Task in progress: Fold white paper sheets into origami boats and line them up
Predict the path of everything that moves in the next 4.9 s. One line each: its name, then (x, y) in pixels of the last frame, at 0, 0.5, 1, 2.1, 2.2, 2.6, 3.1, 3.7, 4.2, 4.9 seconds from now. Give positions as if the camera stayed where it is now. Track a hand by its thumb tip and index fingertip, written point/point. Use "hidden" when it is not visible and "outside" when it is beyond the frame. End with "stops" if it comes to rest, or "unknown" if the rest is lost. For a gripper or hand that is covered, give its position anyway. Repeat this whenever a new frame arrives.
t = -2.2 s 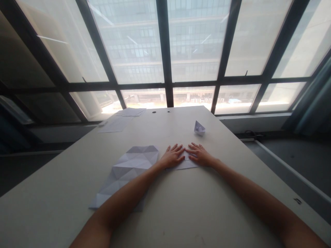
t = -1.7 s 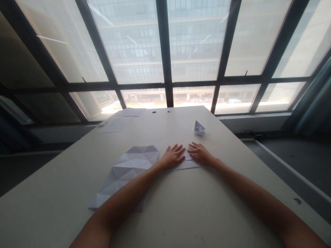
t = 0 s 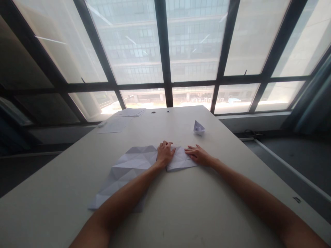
left hand: (174, 148)/(173, 143) (181, 152)/(185, 145) (185, 158)/(190, 152) (188, 163)/(188, 149) (187, 161)/(187, 149) (184, 153)/(187, 152) (182, 155)/(186, 149) stops

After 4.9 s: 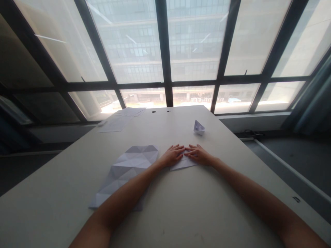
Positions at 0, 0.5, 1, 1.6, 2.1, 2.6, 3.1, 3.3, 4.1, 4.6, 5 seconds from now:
left hand: (182, 155)/(187, 150) (183, 155)/(185, 147) (182, 155)/(186, 149) (183, 155)/(186, 149) (181, 153)/(186, 150) (182, 154)/(185, 148) (186, 160)/(187, 149) (186, 163)/(189, 150) (186, 164)/(190, 150) unknown
right hand: (188, 156)/(184, 156) (188, 156)/(183, 155) (188, 157)/(183, 155) (188, 156)/(183, 155) (189, 154)/(184, 152) (191, 153)/(185, 151) stops

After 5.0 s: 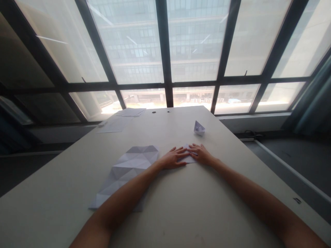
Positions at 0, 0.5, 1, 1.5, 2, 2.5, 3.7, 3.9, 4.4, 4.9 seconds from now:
left hand: (186, 164)/(191, 154) (186, 163)/(191, 154) (186, 162)/(192, 156) (186, 159)/(192, 157) (186, 157)/(190, 156) (183, 155)/(188, 152) (185, 159)/(192, 155) (187, 163)/(192, 154) (187, 162)/(189, 151) (185, 159)/(185, 148)

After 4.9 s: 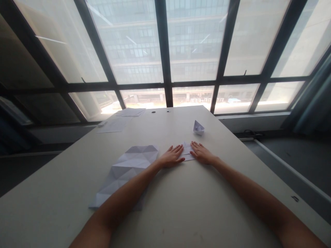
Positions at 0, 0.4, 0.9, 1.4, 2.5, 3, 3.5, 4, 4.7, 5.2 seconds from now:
left hand: (185, 159)/(185, 148) (185, 159)/(186, 150) (185, 161)/(187, 149) (185, 160)/(186, 148) (181, 151)/(184, 150) (176, 150)/(183, 149) (187, 160)/(187, 148) stops
right hand: (190, 152)/(190, 144) (190, 155)/(188, 146) (190, 159)/(188, 146) (190, 158)/(188, 146) (192, 150)/(188, 150) (197, 151)/(188, 146) (187, 157)/(185, 148) (186, 156)/(186, 147) (186, 156)/(185, 147) (188, 152)/(191, 145)

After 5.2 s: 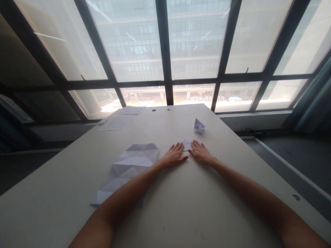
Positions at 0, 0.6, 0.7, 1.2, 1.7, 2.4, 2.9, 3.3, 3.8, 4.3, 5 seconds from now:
right hand: (188, 150)/(191, 143) (189, 151)/(187, 145) (188, 152)/(186, 145) (188, 153)/(185, 146) (188, 154)/(183, 148) (187, 153)/(186, 145) (187, 153)/(186, 145) (187, 154)/(184, 146) (188, 152)/(189, 144) (188, 153)/(185, 146) (186, 154)/(184, 146)

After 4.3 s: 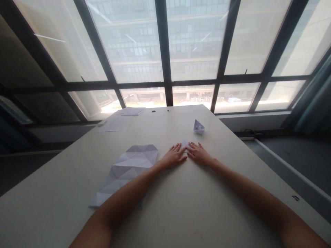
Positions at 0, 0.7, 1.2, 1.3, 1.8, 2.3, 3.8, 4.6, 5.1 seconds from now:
left hand: (187, 157)/(186, 147) (187, 157)/(185, 146) (187, 157)/(184, 147) (187, 157)/(184, 147) (187, 157)/(183, 146) (186, 155)/(182, 146) (178, 150)/(183, 144) (179, 146)/(181, 139) (180, 150)/(186, 146)
right hand: (188, 154)/(185, 147) (186, 155)/(184, 147) (187, 153)/(187, 145) (187, 153)/(187, 145) (187, 154)/(186, 146) (188, 153)/(188, 144) (192, 148)/(191, 138) (192, 149)/(189, 150) (192, 149)/(185, 146)

